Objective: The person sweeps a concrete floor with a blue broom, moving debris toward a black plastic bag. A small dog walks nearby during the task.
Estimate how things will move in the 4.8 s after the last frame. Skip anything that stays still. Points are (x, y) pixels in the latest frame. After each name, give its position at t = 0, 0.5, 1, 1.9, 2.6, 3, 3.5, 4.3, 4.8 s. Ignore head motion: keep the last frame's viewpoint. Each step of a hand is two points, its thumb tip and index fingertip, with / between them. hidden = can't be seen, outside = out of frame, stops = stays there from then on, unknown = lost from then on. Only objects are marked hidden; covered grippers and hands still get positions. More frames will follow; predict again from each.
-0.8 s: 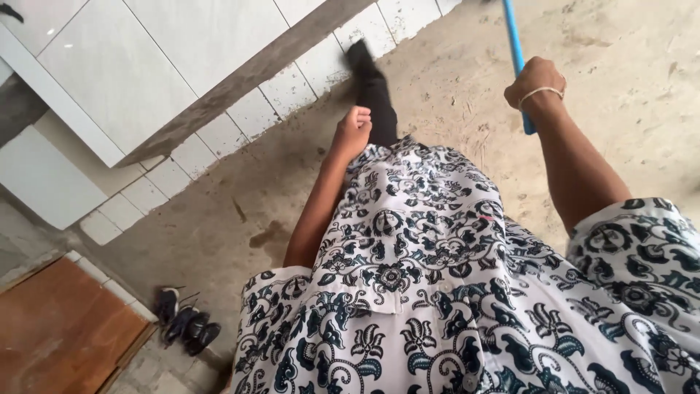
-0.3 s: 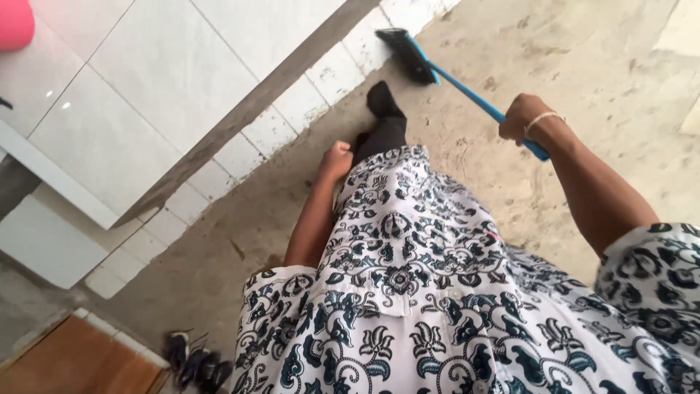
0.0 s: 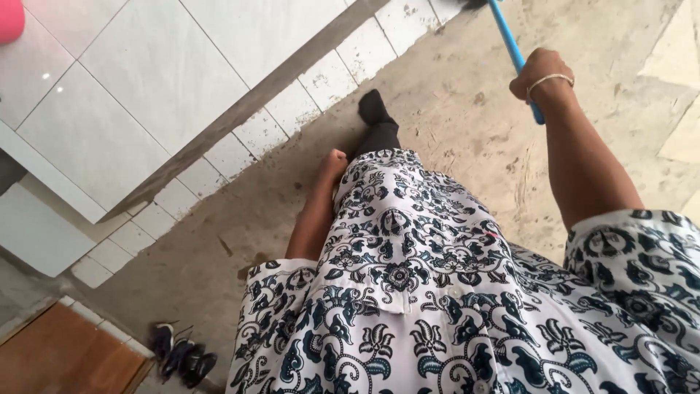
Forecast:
blue broom with black bristles: (506, 35) (424, 107) outside outside (636, 18) outside outside outside outside
left hand: (343, 159)/(347, 158) (375, 129)/(372, 124) (407, 134)/(400, 131) (460, 96)/(455, 93) (457, 82)/(450, 80) (479, 81)/(468, 80) (521, 47)/(513, 44) (551, 25)/(538, 31) (601, 10)/(583, 9)
right hand: (529, 90)/(531, 84) (482, 136)/(498, 144) (600, 18)/(602, 19) (638, 2)/(646, 3) outside/(699, 64) outside outside outside outside

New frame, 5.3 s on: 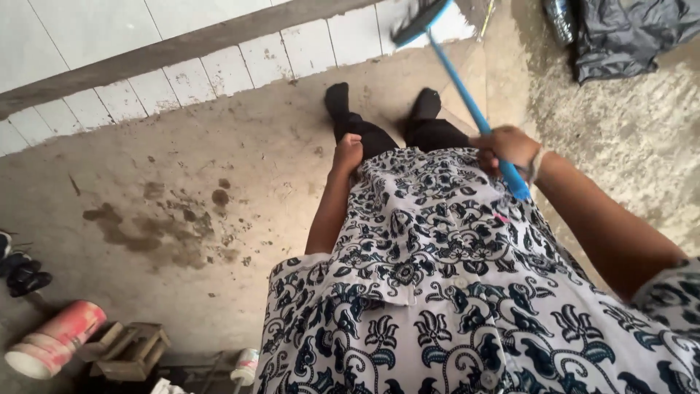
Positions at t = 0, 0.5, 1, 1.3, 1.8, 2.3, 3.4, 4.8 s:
blue broom with black bristles: (462, 90) (461, 57) (529, 79) (462, 105) (509, 64) (490, 136) (565, 70) (532, 19)
left hand: (357, 147)/(359, 139) (372, 147)/(374, 138) (374, 147)/(375, 140) (379, 149)/(380, 142) (391, 166)/(392, 156) (418, 183)/(419, 170) (570, 116)/(592, 79) (648, 68)/(654, 35)
right hand: (470, 139)/(479, 145) (490, 84)/(502, 86) (546, 126)/(551, 133) (504, 151)/(510, 157) (543, 113)/(555, 114) (526, 189)/(536, 190) (635, 129)/(649, 121) (582, 68)/(590, 68)

